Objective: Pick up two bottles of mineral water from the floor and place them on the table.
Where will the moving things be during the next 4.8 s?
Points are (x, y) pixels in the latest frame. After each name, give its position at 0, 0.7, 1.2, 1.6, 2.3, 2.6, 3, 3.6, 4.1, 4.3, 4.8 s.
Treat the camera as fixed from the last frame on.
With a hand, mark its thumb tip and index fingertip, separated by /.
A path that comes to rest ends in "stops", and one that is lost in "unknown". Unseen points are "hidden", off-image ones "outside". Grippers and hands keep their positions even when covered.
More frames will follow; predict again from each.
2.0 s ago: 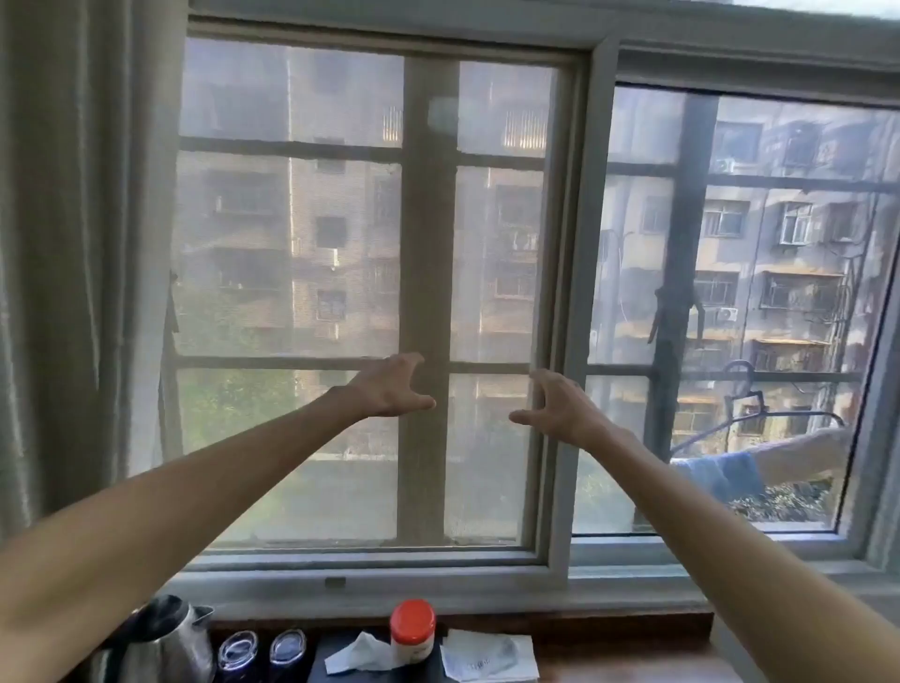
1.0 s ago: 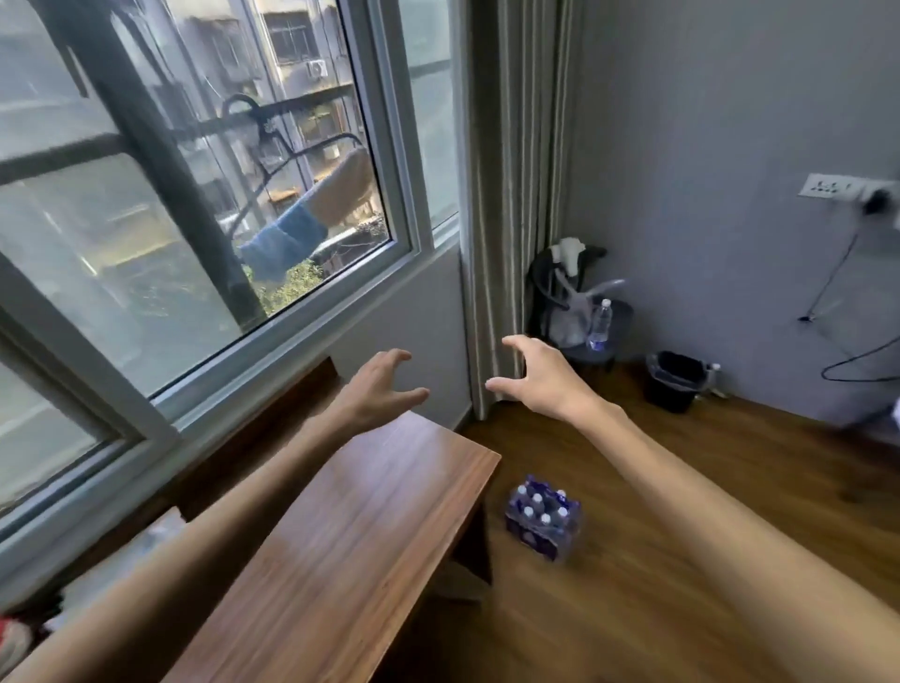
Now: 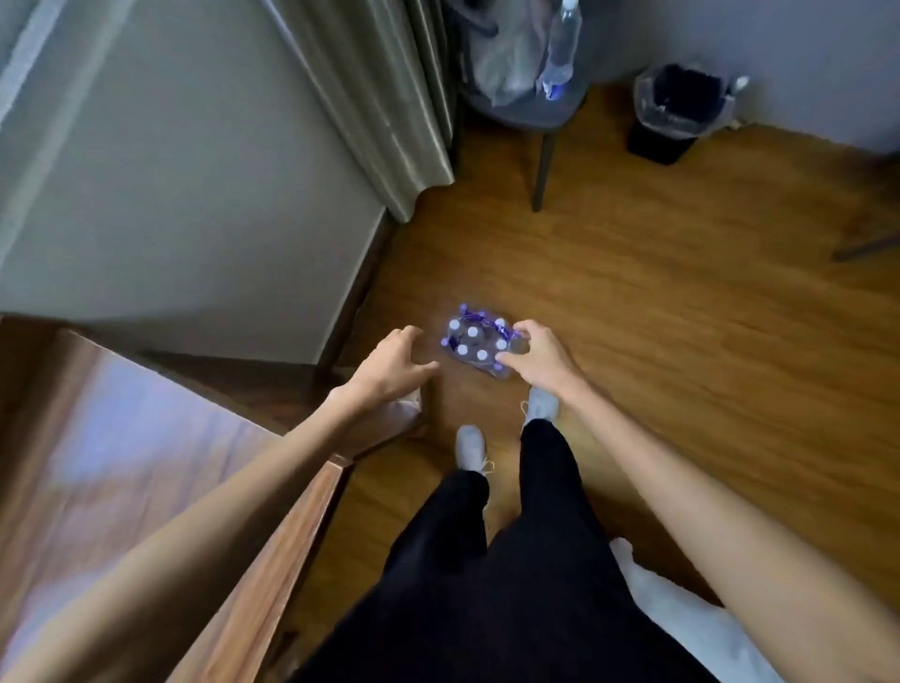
clear water bottle with blue label: (463, 352) (463, 352) (466, 353) (467, 352) (461, 337) (458, 327) (415, 318) (97, 523) outside outside outside
clear water bottle with blue label: (501, 349) (501, 349) (498, 348) (497, 347) (487, 334) (482, 324) (444, 296) (134, 452) outside outside outside
left hand: (441, 364)/(419, 332) (470, 342)/(463, 342) (469, 350)/(459, 339) (466, 346)/(459, 335) (466, 335)/(452, 329) (468, 324)/(450, 319) (421, 307)/(401, 314) outside outside outside outside
right hand: (498, 357)/(515, 331) (501, 349)/(507, 344) (498, 347)/(502, 334) (500, 340)/(499, 330) (485, 332)/(495, 318) (476, 321)/(485, 310) (427, 297)/(439, 281) outside outside outside outside

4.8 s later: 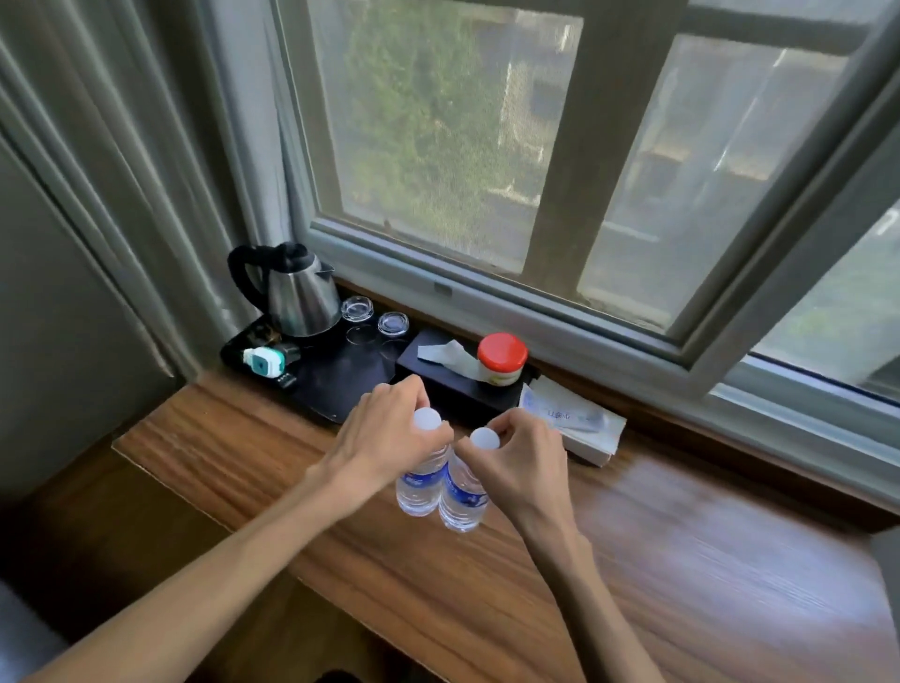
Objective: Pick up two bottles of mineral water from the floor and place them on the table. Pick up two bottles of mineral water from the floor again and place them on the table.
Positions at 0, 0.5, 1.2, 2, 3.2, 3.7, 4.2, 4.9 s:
clear water bottle with blue label: (422, 473) (398, 422) (420, 383) stops
clear water bottle with blue label: (467, 487) (432, 438) (452, 397) stops
left hand: (449, 425)/(421, 415) (412, 379)/(398, 370) (432, 344)/(422, 332) (421, 346)/(415, 317) outside outside outside outside
right hand: (462, 438)/(484, 444) (427, 387)/(444, 396) (446, 350)/(469, 357) (447, 373)/(473, 356) outside outside outside outside

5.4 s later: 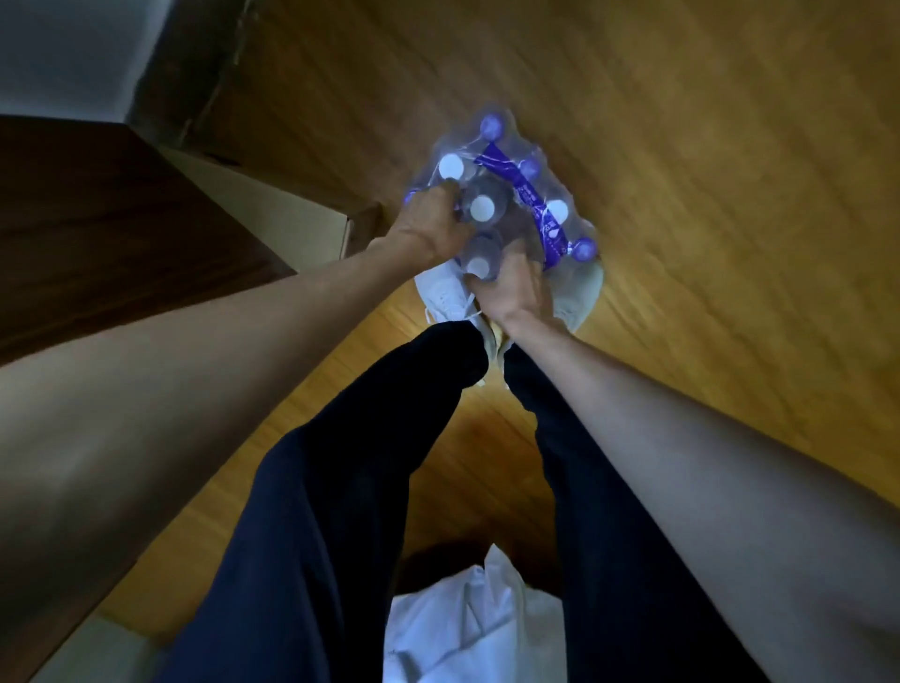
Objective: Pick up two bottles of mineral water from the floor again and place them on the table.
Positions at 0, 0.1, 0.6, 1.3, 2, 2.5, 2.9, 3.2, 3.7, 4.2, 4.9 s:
clear water bottle with blue label: (485, 206) (486, 206) (489, 211) (455, 269) hidden hidden hidden hidden hidden hidden hidden
clear water bottle with blue label: (481, 260) (482, 259) (492, 267) (532, 282) hidden hidden hidden hidden hidden hidden hidden
left hand: (474, 222)/(457, 206) (481, 212)/(462, 195) (502, 220)/(490, 167) (469, 307)/(413, 260) unknown
right hand: (461, 273)/(503, 257) (459, 265)/(507, 246) (482, 256)/(495, 257) (518, 314)/(567, 251) unknown

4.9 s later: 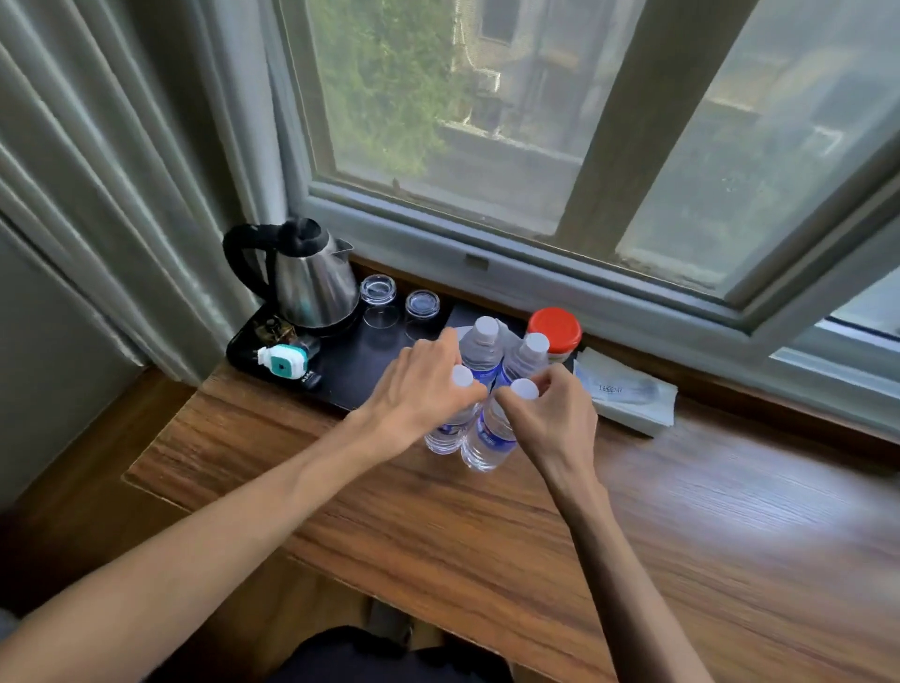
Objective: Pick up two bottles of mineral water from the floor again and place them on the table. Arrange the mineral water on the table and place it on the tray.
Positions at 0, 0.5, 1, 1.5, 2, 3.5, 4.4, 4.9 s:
clear water bottle with blue label: (450, 418) (455, 401) (454, 397) (457, 395) (456, 390) (363, 334) (365, 300) (365, 300)
clear water bottle with blue label: (496, 428) (495, 408) (494, 406) (495, 406) (500, 406) (411, 345) (395, 309) (398, 311)
left hand: (478, 382)/(454, 364) (491, 367)/(466, 346) (496, 366)/(466, 348) (489, 369)/(463, 353) (472, 412)/(442, 360) (382, 362)/(371, 326) (376, 321)/(363, 299) (376, 336)/(361, 304)
right hand: (503, 385)/(526, 395) (503, 368)/(525, 375) (503, 369)/(526, 368) (498, 371)/(524, 370) (479, 403)/(531, 394) (385, 369)/(420, 346) (383, 320)/(401, 314) (381, 327)/(408, 314)

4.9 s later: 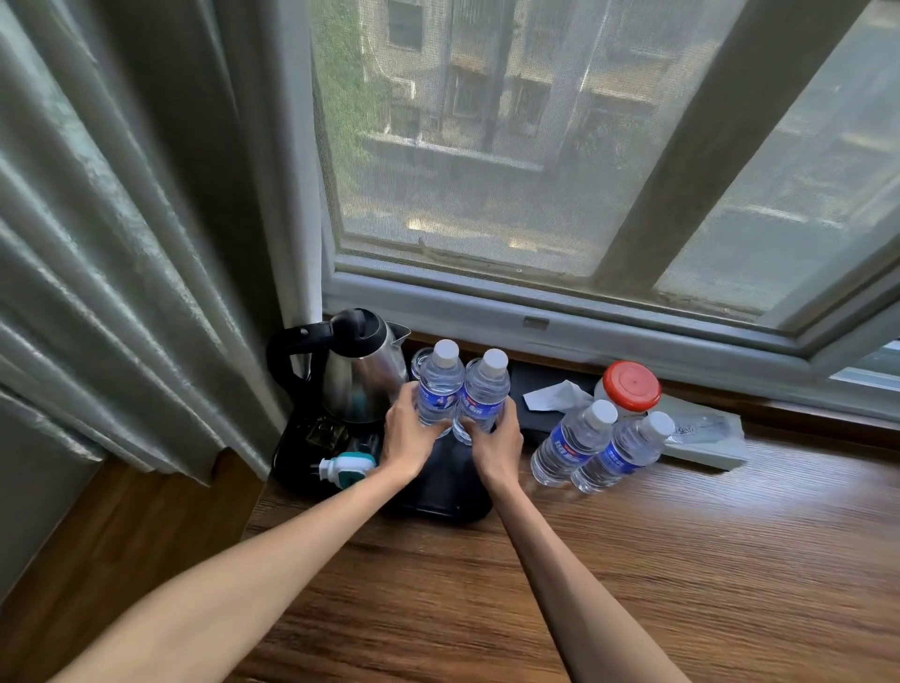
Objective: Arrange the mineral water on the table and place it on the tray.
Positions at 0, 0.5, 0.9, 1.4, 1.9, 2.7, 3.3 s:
clear water bottle with blue label: (570, 444) (570, 444) (572, 441) (571, 440) (541, 475) (422, 436) (430, 426)
clear water bottle with blue label: (620, 453) (620, 453) (624, 454) (624, 453) (602, 486) (474, 446) (477, 436)
left hand: (456, 426)/(428, 390) (516, 497)/(493, 453) (604, 486)/(557, 432) (603, 474)/(574, 438) (573, 499)/(539, 454) (448, 468)/(419, 433) (451, 456)/(418, 431)
right hand: (462, 416)/(484, 395) (540, 492)/(555, 483) (603, 479)/(644, 459) (600, 476)/(618, 452) (574, 505)/(600, 469) (447, 467)/(470, 441) (450, 454)/(481, 430)

